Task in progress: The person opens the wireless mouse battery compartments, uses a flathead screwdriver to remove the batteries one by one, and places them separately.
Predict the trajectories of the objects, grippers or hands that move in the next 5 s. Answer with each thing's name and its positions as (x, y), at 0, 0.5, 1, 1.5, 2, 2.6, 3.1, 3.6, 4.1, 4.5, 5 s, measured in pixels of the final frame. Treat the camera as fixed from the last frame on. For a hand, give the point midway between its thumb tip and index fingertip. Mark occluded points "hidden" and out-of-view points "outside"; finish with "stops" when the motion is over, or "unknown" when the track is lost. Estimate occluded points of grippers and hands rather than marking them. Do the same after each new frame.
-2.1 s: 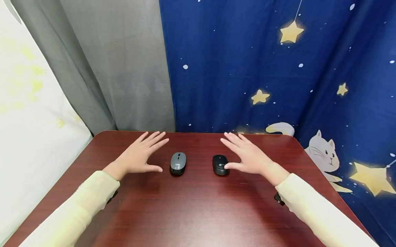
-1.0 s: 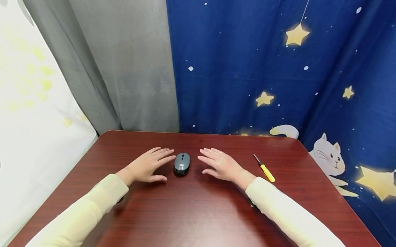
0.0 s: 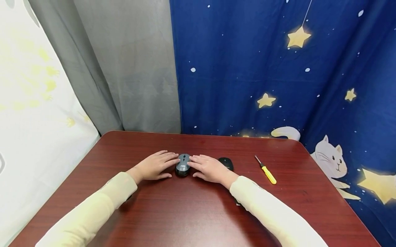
gray wireless mouse: (183, 165) (183, 165) (183, 165) (183, 165) (183, 164) (183, 163) (182, 162) (183, 160) (185, 159) (186, 158) (188, 159)
left hand: (171, 168) (173, 168) (173, 169) (174, 167) (173, 166) (173, 163) (173, 161) (173, 159) (175, 159) (176, 157) (178, 155)
right hand: (187, 170) (183, 171) (184, 170) (184, 169) (182, 167) (182, 165) (183, 163) (184, 160) (186, 160) (187, 156) (189, 154)

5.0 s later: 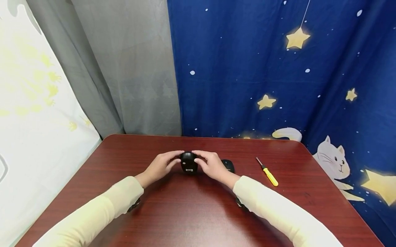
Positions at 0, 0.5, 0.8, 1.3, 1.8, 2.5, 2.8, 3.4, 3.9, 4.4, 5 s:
gray wireless mouse: (189, 162) (189, 164) (189, 165) (191, 167) (193, 167) (196, 171) (197, 172) (199, 173) (200, 174) (201, 176) (202, 179)
black battery cover: (189, 156) (190, 156) (191, 156) (193, 156) (195, 157) (198, 161) (199, 162) (201, 162) (202, 164) (202, 165) (204, 167)
left hand: (178, 157) (179, 156) (180, 156) (182, 156) (185, 159) (189, 161) (191, 164) (193, 170) (194, 171) (195, 173) (196, 176)
right hand: (190, 157) (191, 156) (192, 156) (194, 157) (197, 158) (200, 162) (201, 163) (203, 163) (201, 165) (201, 166) (201, 168)

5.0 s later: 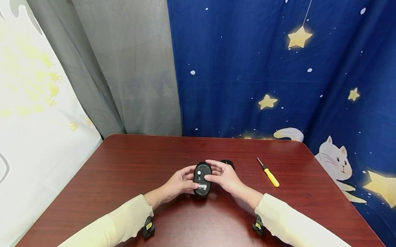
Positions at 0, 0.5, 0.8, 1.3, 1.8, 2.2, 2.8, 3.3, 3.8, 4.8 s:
black battery cover: (204, 168) (206, 168) (206, 168) (206, 168) (206, 170) (206, 168) (206, 168) (207, 165) (210, 162) (211, 155)
right hand: (202, 169) (203, 170) (203, 170) (203, 170) (204, 169) (204, 169) (205, 170) (207, 168) (210, 165) (211, 157)

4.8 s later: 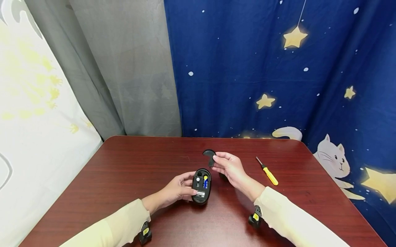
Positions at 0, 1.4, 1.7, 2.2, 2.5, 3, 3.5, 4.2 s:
black battery cover: (210, 155) (199, 157) (197, 159) (197, 161) (195, 163) stops
right hand: (210, 157) (198, 158) (196, 160) (195, 162) (194, 165) stops

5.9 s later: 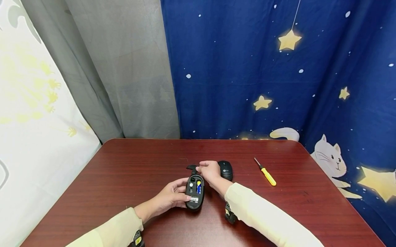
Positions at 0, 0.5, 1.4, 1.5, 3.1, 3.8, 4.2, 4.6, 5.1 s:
right hand: (195, 166) (195, 163) (202, 155) (205, 153) (241, 150) (258, 156) (265, 160) (266, 165) (266, 172)

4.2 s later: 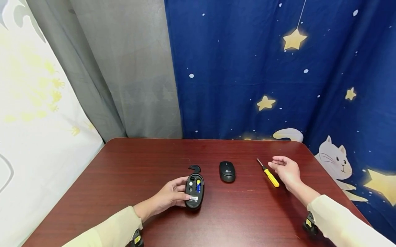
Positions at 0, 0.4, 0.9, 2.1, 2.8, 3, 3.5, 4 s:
yellow-handled screwdriver: (268, 172) (268, 172) (268, 172) (268, 173) (268, 173) (268, 172) (265, 168) (261, 159)
right hand: (268, 161) (269, 166) (269, 173) (268, 178) (269, 179) (269, 178) (266, 172) (264, 162)

